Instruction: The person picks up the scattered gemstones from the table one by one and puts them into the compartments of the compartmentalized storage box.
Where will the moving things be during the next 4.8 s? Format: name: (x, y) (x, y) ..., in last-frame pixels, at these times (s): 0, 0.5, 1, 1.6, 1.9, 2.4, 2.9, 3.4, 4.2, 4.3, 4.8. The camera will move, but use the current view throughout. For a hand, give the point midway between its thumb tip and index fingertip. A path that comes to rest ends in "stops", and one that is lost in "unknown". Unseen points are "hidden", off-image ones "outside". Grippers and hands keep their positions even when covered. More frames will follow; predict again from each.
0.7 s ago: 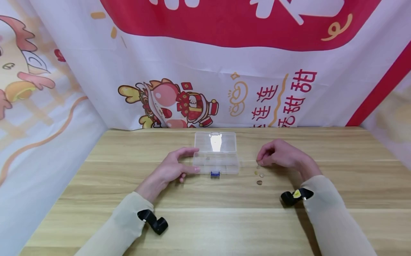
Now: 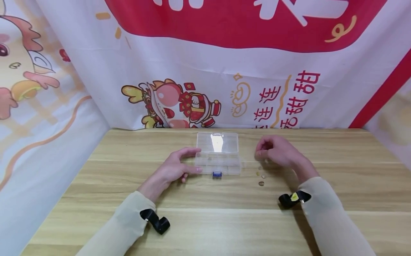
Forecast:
tiny clear gemstone: (256, 154) (250, 147) (243, 147) (236, 147) (233, 149) (226, 152) (215, 154) (208, 156) (203, 156) (203, 156) hidden
right hand: (254, 153) (247, 147) (240, 147) (235, 147) (231, 149) (224, 153) (213, 156) (205, 156) (201, 156) stops

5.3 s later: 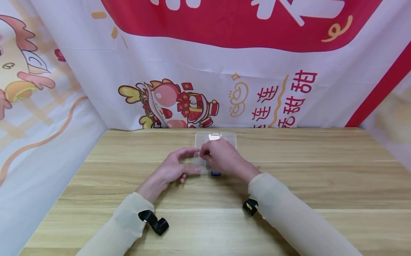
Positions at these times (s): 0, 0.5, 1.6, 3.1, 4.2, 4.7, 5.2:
pale translucent gemstone: hidden hidden (258, 167) (256, 164) (251, 158) (246, 156) (240, 158)
right hand: (199, 157) (210, 154) (253, 162) (253, 163) (247, 159) (243, 158) (238, 158)

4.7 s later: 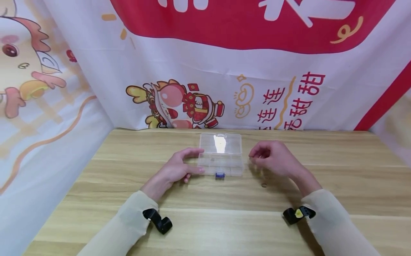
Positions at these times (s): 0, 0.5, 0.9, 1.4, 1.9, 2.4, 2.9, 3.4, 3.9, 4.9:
pale translucent gemstone: (251, 158) (244, 159) (240, 164) (238, 166) stops
right hand: (248, 159) (243, 159) (239, 164) (238, 166) (236, 167) (236, 167) (238, 165) (247, 163) (256, 170) (263, 177)

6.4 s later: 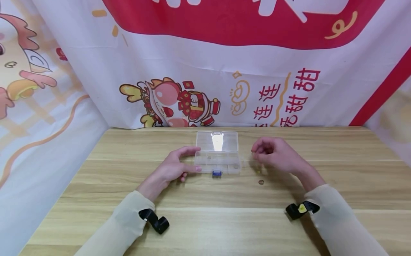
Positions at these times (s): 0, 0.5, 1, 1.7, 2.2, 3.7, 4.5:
pale pinkish gemstone: (253, 154) (249, 151) (246, 153) (239, 155) (236, 157) (227, 165) (226, 166)
right hand: (250, 155) (247, 153) (243, 154) (236, 157) (233, 158) (225, 166) (223, 166)

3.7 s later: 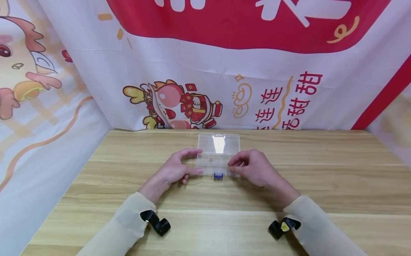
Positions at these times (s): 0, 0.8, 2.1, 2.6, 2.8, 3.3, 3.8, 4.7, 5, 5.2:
yellow gemstone: (259, 175) (259, 175) (259, 175) (259, 175) (259, 175) (259, 175) (258, 173) (256, 165) stops
right hand: (227, 168) (225, 168) (246, 162) (255, 173) (256, 175) (256, 176) (255, 174) (253, 166) stops

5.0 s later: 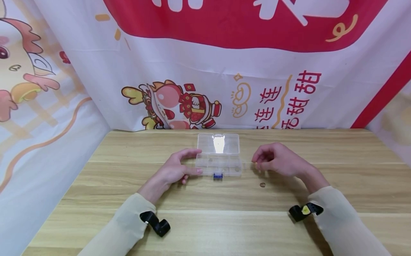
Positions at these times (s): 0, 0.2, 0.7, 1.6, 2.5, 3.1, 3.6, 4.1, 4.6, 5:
yellow gemstone: (254, 164) (253, 162) (248, 160) (234, 157) (227, 161) (219, 164) stops
right hand: (252, 165) (251, 164) (246, 161) (232, 157) (224, 161) (217, 165) stops

